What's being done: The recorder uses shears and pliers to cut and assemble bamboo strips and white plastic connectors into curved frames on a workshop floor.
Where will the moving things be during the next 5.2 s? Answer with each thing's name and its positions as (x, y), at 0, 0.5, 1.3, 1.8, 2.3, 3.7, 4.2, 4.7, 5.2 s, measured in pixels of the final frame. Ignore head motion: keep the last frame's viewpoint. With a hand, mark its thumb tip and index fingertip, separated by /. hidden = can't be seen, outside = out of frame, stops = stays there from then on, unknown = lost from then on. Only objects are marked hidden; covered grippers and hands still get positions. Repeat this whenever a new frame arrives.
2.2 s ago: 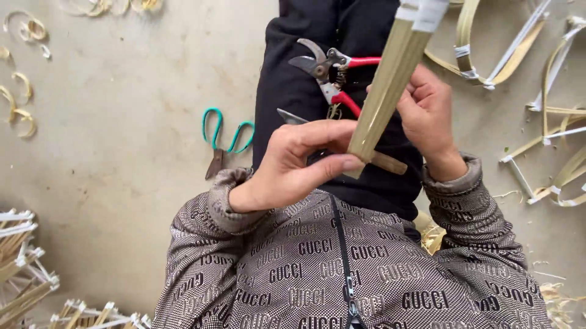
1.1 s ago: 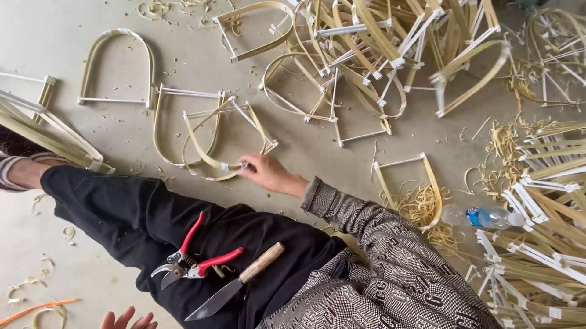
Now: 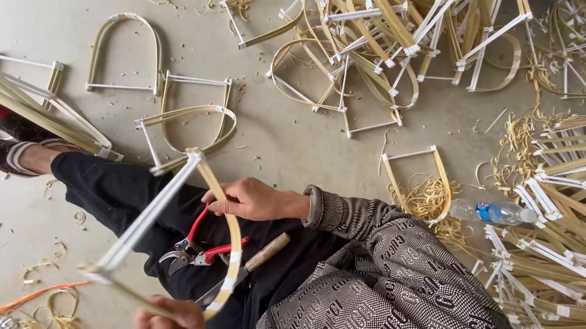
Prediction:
U-shaped bamboo frame with white crossbar and bands: (174, 238) (199, 224) (169, 237) (204, 207) (192, 244) outside outside outside outside
red-handled pruning shears: (194, 249) (194, 249) (194, 249) (194, 249) (194, 249) (231, 188) (220, 242) (224, 244) (203, 222)
left hand: (155, 315)/(157, 301) (218, 305)/(219, 294) (158, 287)/(143, 269) (194, 249)/(180, 228) (163, 255)/(158, 234) (200, 280)/(191, 265) (206, 275)/(197, 259) (215, 273)/(207, 256) outside/(106, 324)
right hand: (213, 207)/(205, 194) (219, 193)/(211, 190) (226, 233)/(212, 224) (245, 272)/(236, 263) (241, 307)/(232, 293) (224, 201)/(208, 191) (239, 236)/(197, 234) (236, 248)/(200, 241) (217, 245)/(200, 235)

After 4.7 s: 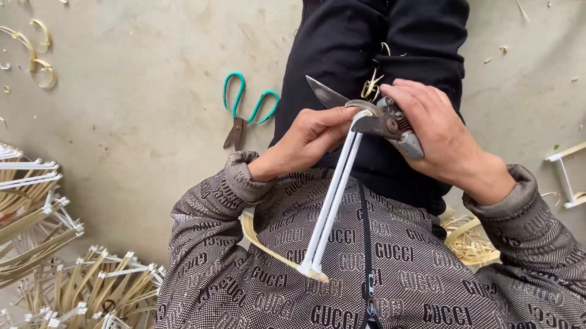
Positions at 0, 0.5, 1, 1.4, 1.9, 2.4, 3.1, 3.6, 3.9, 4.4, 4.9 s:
U-shaped bamboo frame with white crossbar and bands: (307, 201) (284, 139) (341, 120) (309, 141) (312, 170) (303, 139) (370, 68) (253, 56) (397, 80) (390, 111) (429, 126)
red-handled pruning shears: (396, 123) (419, 79) (414, 59) (412, 83) (471, 94) (438, 49) (376, 44) stops
wooden-handled knife: (353, 110) (353, 110) (353, 110) (353, 110) (353, 110) (353, 110) (354, 113) (385, 148) (392, 150) (417, 142) (382, 181)
left hand: (349, 127)/(365, 106) (238, 64)/(243, 36) (296, 168)/(329, 130) (351, 93)/(357, 51) (349, 81)/(365, 53) (313, 62)/(327, 42) (229, 42)/(250, 29) (169, 74)/(229, 125) (239, 108)/(284, 158) (327, 122)/(346, 98) (344, 101)/(365, 94)
right hand: (388, 135)/(387, 89) (391, 115)/(392, 82) (381, 78)/(382, 63) (377, 99)/(371, 86) (436, 96)/(460, 60) (417, 79)/(439, 32) (346, 125)/(343, 84) (360, 127)/(341, 92) (363, 94)/(343, 87) (397, 93)/(386, 73) (355, 155)/(356, 111)

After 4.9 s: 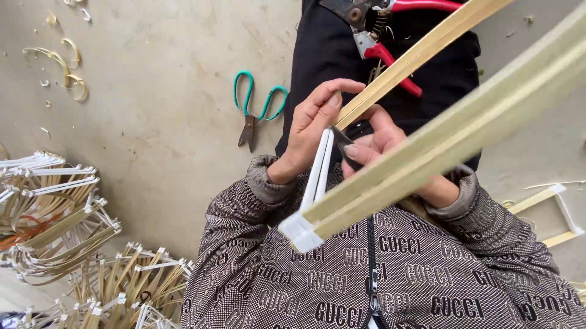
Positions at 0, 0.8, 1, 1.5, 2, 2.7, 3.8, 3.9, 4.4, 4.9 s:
U-shaped bamboo frame with white crossbar and bands: (426, 114) (371, 188) (445, 171) (442, 177) (440, 169) (420, 186) (390, 214) (409, 204) (399, 211) (373, 217)
wooden-handled knife: (380, 174) (420, 166) (406, 178) (387, 178) (379, 189) (415, 167) (407, 180) (397, 183) (382, 186) (388, 179)
left hand: (335, 94)/(357, 84) (293, 147)/(312, 142) (320, 126)/(339, 119) (324, 119)/(344, 114) (327, 125)/(345, 119) (327, 148)/(342, 149) (303, 166)/(318, 167) (315, 157)/(330, 159) (312, 162)/(329, 161) (294, 176)/(309, 179)
right hand: (350, 148)/(351, 101) (406, 123)/(402, 103) (379, 139)/(371, 113) (362, 153)/(355, 123) (351, 163)/(350, 119) (411, 128)/(411, 105) (389, 144)/(389, 138) (378, 147)/(381, 135) (367, 155)/(364, 144) (376, 151)/(370, 141)

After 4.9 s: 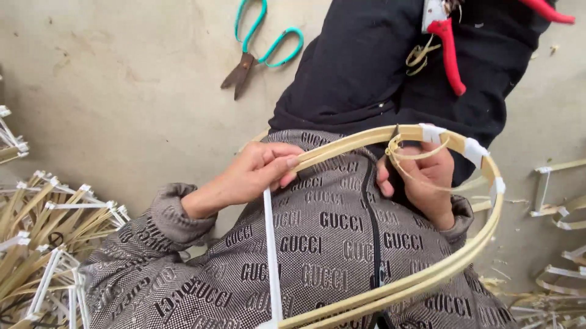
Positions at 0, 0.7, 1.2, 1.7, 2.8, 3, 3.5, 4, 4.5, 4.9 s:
U-shaped bamboo frame with white crossbar and bands: (380, 228) (370, 234) (346, 217) (357, 222) (352, 219) (344, 202) (283, 53) outside (375, 76) (492, 134)
wooden-handled knife: (399, 183) (391, 182) (379, 176) (376, 177) (392, 174) (408, 163) (462, 122) (436, 185) (452, 176) (424, 175)
left hand: (296, 162)/(312, 165) (284, 171)/(301, 168) (356, 152)/(371, 148) (356, 157)/(367, 147) (356, 154)/(368, 141) (361, 143)/(375, 132) (393, 122)/(421, 103) outside outside (443, 32)/outside
right hand: (398, 152)/(394, 136) (393, 155)/(386, 145) (371, 156)/(364, 133) (370, 162)/(362, 146) (388, 157)/(373, 147) (394, 160)/(410, 139) (461, 90)/(485, 46) (410, 118)/(389, 105) (435, 120)/(417, 102) (405, 124)/(389, 101)

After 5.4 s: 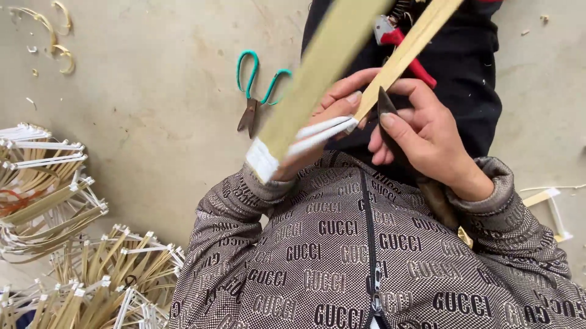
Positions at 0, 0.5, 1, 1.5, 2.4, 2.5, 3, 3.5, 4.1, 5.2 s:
U-shaped bamboo frame with white crossbar and bands: (348, 73) (432, 110) (456, 164) (402, 92) (422, 101) (424, 99) (437, 95) (443, 115) (395, 129) outside
wooden-handled knife: (412, 164) (386, 172) (388, 181) (402, 151) (484, 84) (483, 96) (422, 171) (424, 157) (454, 147) (404, 157)
left hand: (358, 94)/(378, 72) (354, 108)/(379, 98) (346, 110)/(367, 107) (313, 95)/(331, 78) (339, 119)/(355, 108) (341, 117)/(357, 108) (347, 111)/(364, 101) (338, 113)/(357, 108) (330, 100)/(351, 97) (322, 36)/(308, 0)
right hand: (387, 118)/(380, 91) (366, 148)/(372, 105) (368, 149)/(369, 104) (390, 135)/(391, 84) (465, 50)/(467, 43) (460, 57)/(452, 61) (386, 117)/(379, 95) (395, 111)/(395, 83) (438, 95)/(449, 72) (390, 88)/(373, 62)

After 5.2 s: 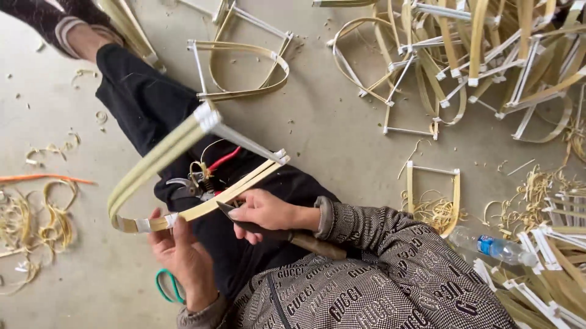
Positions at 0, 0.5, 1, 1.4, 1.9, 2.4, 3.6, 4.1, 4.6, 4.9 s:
U-shaped bamboo frame with white crossbar and bands: (197, 174) (168, 255) (245, 232) (293, 218) (235, 201) (229, 192) (276, 223) (277, 225) (271, 217) (286, 222)
wooden-handled knife: (284, 234) (324, 245) (308, 231) (309, 226) (303, 206) (304, 216) (285, 224) (286, 237) (288, 223) (288, 223)
left hand: (179, 220)/(161, 212) (191, 209)/(190, 196) (239, 221)/(246, 209) (243, 227)/(247, 209) (237, 245)/(244, 220) (221, 245)/(256, 235) (226, 237)/(222, 222) (228, 242)/(225, 228) (237, 250)/(244, 238) (234, 246)/(246, 234)
right hand: (233, 212)/(218, 207) (268, 233)/(249, 216) (257, 216)/(240, 201) (260, 213)/(250, 206) (263, 188)/(249, 181) (258, 197)/(248, 195) (254, 212)/(239, 201) (253, 221)/(238, 207) (255, 213)/(246, 200) (258, 211)/(249, 199)

